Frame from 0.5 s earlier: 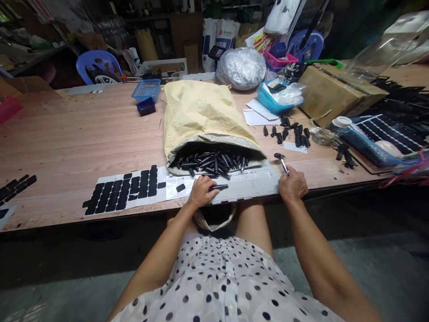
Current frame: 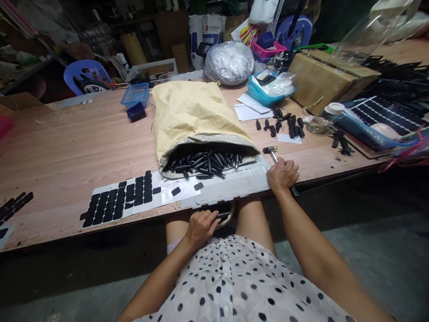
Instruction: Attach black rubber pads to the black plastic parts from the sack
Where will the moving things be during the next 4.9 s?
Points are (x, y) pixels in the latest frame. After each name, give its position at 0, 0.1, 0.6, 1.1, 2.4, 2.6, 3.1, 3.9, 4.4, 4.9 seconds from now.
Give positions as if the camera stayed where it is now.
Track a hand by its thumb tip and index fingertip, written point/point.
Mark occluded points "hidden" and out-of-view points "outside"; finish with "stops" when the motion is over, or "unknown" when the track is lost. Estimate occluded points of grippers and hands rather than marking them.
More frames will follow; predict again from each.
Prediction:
small hammer: (277, 162) (277, 162) (274, 161) (275, 161) (274, 162) (284, 155) (221, 193) (266, 173) (285, 163) (281, 163)
black plastic part: hidden hidden (202, 177) (211, 187) (212, 189) (213, 189) (214, 188) (217, 188) (218, 193) hidden
left hand: (217, 218)/(218, 213) (217, 221)/(219, 213) (200, 178)/(201, 175) (209, 189)/(209, 184) (209, 192)/(210, 188) (211, 192)/(212, 188) (214, 191)/(215, 188) (215, 192)/(214, 187) (217, 197)/(216, 194) (196, 187)/(198, 180)
right hand: (276, 166)/(275, 161) (276, 166)/(275, 161) (274, 165)/(273, 160) (274, 165)/(273, 160) (274, 164)/(274, 160) (282, 163)/(279, 160) (228, 202)/(219, 191) (265, 178)/(262, 167) (282, 168)/(281, 161) (279, 168)/(279, 161)

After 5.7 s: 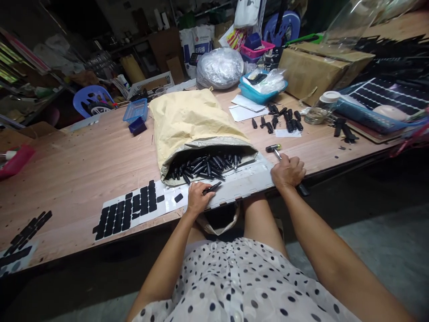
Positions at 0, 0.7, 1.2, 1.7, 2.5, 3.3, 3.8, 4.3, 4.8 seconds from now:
small hammer: (280, 159) (226, 194) (227, 190) (283, 156) stops
black plastic part: (212, 188) (215, 189) (216, 189) (217, 189) (231, 221) hidden hidden hidden hidden
black plastic part: hidden hidden hidden hidden hidden hidden (184, 176) (184, 183) (214, 189)
left hand: (212, 192)/(212, 188) (216, 192)/(216, 190) (216, 192)/(217, 189) (216, 192)/(215, 190) (230, 221)/(233, 220) (184, 185)/(188, 184) (189, 177)/(187, 185) (184, 186)/(183, 189) (211, 193)/(212, 190)
right hand: (279, 163)/(278, 157) (233, 201)/(224, 189) (234, 200)/(224, 189) (281, 162)/(279, 154) (279, 157)/(280, 154) stops

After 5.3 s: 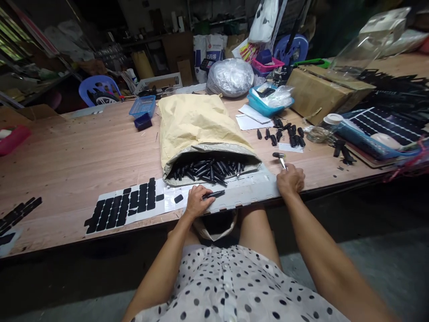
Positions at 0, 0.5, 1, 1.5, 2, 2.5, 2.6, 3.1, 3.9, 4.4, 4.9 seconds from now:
small hammer: (285, 167) (232, 198) (226, 198) (276, 172) (281, 171) (279, 171) (278, 170) (278, 170) (278, 170) (280, 170) (254, 183)
black plastic part: (214, 194) (216, 195) (215, 194) (217, 194) (219, 203) hidden hidden hidden hidden hidden hidden
black plastic part: hidden hidden hidden hidden hidden hidden hidden hidden (199, 171) (207, 193) (212, 195)
left hand: (212, 197)/(212, 194) (214, 197)/(215, 194) (215, 197)/(216, 194) (215, 198)/(215, 194) (214, 206)/(216, 202) (216, 224)/(218, 218) (215, 224)/(218, 218) (215, 221)/(217, 215) (198, 174)/(198, 173) (207, 197)/(206, 193) (211, 198)/(211, 194)
right hand: (282, 170)/(281, 166) (235, 204)/(229, 195) (231, 206)/(223, 195) (275, 179)/(272, 169) (280, 173)/(276, 168) (279, 174)/(276, 167) (279, 173)/(275, 167) (278, 173)/(275, 167) (276, 173)/(275, 167) (278, 173)/(277, 167) (255, 187)/(249, 181)

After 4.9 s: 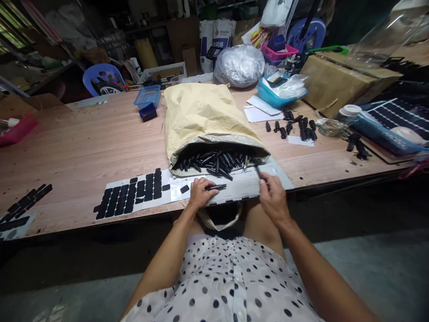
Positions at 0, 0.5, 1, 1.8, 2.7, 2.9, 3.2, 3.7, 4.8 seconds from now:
small hammer: (260, 176) (223, 192) (238, 185) (287, 164) (283, 163) stops
black plastic part: (217, 187) (218, 186) (218, 186) (220, 200) hidden hidden hidden hidden hidden
left hand: (215, 190)/(216, 186) (218, 190)/(218, 187) (217, 190)/(218, 186) (218, 202)/(218, 198) (214, 177)/(216, 173) (222, 172)/(222, 170) (227, 168)/(226, 165) (229, 165)/(228, 162) (213, 191)/(212, 183)
right hand: (261, 180)/(256, 174) (229, 199)/(219, 189) (243, 192)/(234, 181) (285, 164)/(283, 159) (282, 163)/(280, 159) stops

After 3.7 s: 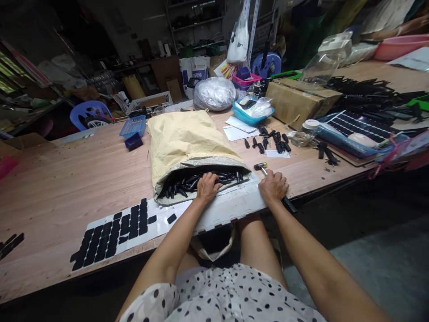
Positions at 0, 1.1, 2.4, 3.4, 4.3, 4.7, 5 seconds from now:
small hammer: (267, 175) (268, 175) (222, 213) (237, 199) (273, 180) stops
left hand: (219, 184)/(217, 182) (205, 215)/(204, 207) (209, 212)/(209, 210) (210, 214)/(209, 210) (219, 235)/(217, 225) (197, 186)/(195, 185) (204, 204)/(202, 201)
right hand: (266, 177)/(265, 174) (267, 177)/(266, 173) (224, 218)/(215, 207) (239, 204)/(232, 193) (273, 184)/(270, 178) stops

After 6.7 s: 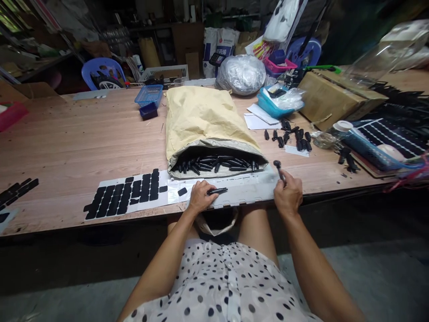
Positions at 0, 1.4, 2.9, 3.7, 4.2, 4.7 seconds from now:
small hammer: (282, 177) (284, 176) (235, 194) (286, 174) stops
black plastic part: hidden (217, 178) (214, 193) (219, 211) hidden hidden
left hand: (216, 194)/(217, 189) (215, 180)/(216, 176) (215, 196)/(215, 193) (218, 212)/(219, 207) (249, 278)/(273, 264) outside
right hand: (280, 181)/(277, 171) (281, 179)/(280, 172) (240, 200)/(232, 189) (282, 176)/(282, 169) stops

